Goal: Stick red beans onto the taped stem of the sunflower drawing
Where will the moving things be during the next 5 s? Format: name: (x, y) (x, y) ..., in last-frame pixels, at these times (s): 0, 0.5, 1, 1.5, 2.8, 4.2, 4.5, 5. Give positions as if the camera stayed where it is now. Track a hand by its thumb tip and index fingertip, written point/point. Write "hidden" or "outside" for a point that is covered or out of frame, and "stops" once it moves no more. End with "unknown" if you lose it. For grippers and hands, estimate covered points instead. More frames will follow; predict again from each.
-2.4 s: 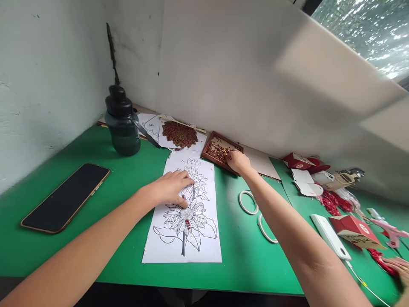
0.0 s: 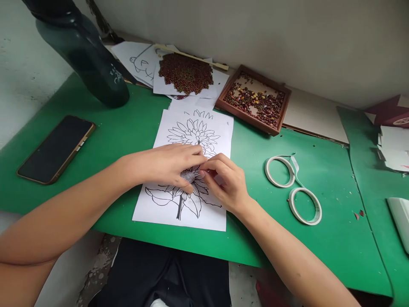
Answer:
small red bean: (201, 173) (207, 169) (192, 191) (187, 194) (185, 195) (186, 195) (186, 194) hidden
left hand: (195, 191)/(195, 175) (197, 183)/(205, 170) (189, 182)/(209, 163) (189, 182)/(208, 164) (189, 184)/(207, 166) (189, 183)/(208, 167) (189, 183)/(207, 166) (193, 186)/(207, 168)
right hand: (204, 171)/(201, 173) (208, 166)/(206, 169) (198, 196)/(193, 196) (193, 206)/(189, 207) (191, 193)/(187, 195) (191, 198)/(186, 198) (191, 197)/(186, 200) (200, 187)/(197, 191)

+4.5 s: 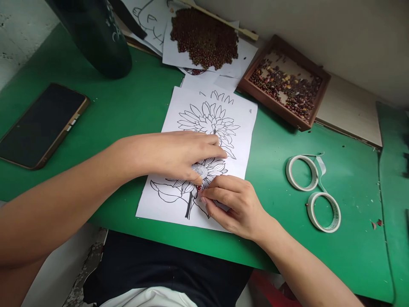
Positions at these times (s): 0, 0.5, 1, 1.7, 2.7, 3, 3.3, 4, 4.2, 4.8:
left hand: (204, 180)/(225, 161) (208, 184)/(224, 164) (206, 185)/(226, 164) (204, 195)/(229, 164) (193, 138)/(204, 140) (198, 152)/(202, 142) (200, 159)/(202, 145) (199, 159)/(205, 145) stops
right hand: (205, 197)/(200, 199) (219, 187)/(215, 192) (224, 182)/(221, 190) (307, 100)/(300, 99) (295, 96)/(284, 97) (309, 87)/(300, 88) (255, 145)/(256, 164) (205, 194)/(199, 194) (207, 191)/(201, 193) (210, 187)/(206, 190)

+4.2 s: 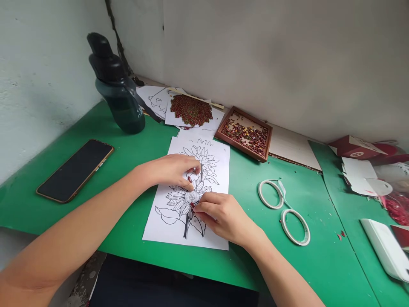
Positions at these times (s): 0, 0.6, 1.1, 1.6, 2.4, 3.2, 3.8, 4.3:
small red bean: (193, 209) (196, 205) (207, 190) (211, 189) (202, 202) (196, 216) stops
right hand: (199, 211)/(194, 214) (200, 208)/(198, 212) (211, 191)/(205, 192) (212, 190)/(214, 193) (206, 205)/(201, 206) (199, 218)/(197, 222) stops

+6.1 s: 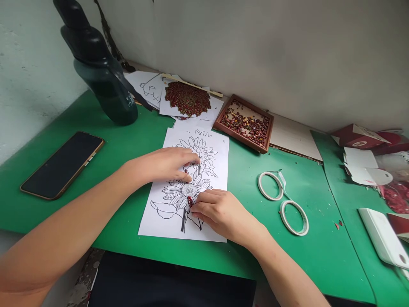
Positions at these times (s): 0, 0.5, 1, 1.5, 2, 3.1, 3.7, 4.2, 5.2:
left hand: (192, 179)/(199, 165) (191, 179)/(198, 166) (192, 179)/(199, 165) (197, 156)/(202, 156) (204, 160)/(211, 161) (226, 192)/(207, 201) (210, 163)/(213, 163) (200, 177)/(209, 181) (196, 165)/(206, 169)
right hand: (195, 210)/(193, 213) (199, 214)/(196, 220) (220, 186)/(214, 189) (263, 154)/(258, 150) (265, 170)/(257, 162) (218, 192)/(225, 201) (254, 138)/(250, 141) (256, 133)/(253, 133) (255, 135)/(252, 133)

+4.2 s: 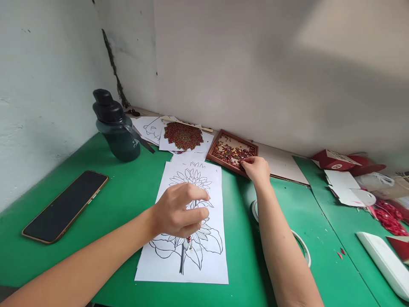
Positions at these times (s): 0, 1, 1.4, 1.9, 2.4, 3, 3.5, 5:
small red bean: hidden hidden hidden hidden (240, 162) (188, 221) (190, 225) (187, 240)
left hand: (195, 211)/(203, 215) (191, 199)/(199, 203) (188, 198)/(196, 201) (187, 198)/(194, 203) (191, 193)/(195, 199) (183, 188)/(184, 194) (190, 193)/(193, 199) (194, 197)/(198, 203)
right hand: (243, 162)/(241, 162) (243, 164)/(240, 162) (244, 165)/(240, 162) (243, 164)/(240, 162) (242, 161)/(240, 161) (191, 216)/(190, 218) (191, 223)/(190, 224) (188, 242)/(188, 244)

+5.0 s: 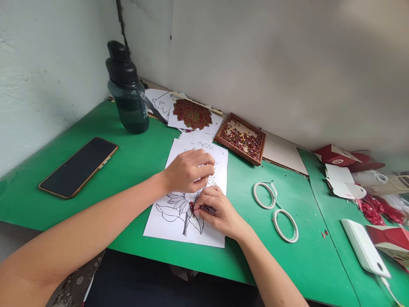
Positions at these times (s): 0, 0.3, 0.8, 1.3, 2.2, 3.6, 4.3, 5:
right hand: (195, 210)/(195, 212) (197, 208)/(196, 212) (200, 209)/(197, 211) (198, 209)/(197, 211) (193, 207)/(189, 204) (199, 203)/(194, 206) (196, 206)/(192, 207) (194, 206)/(192, 204)

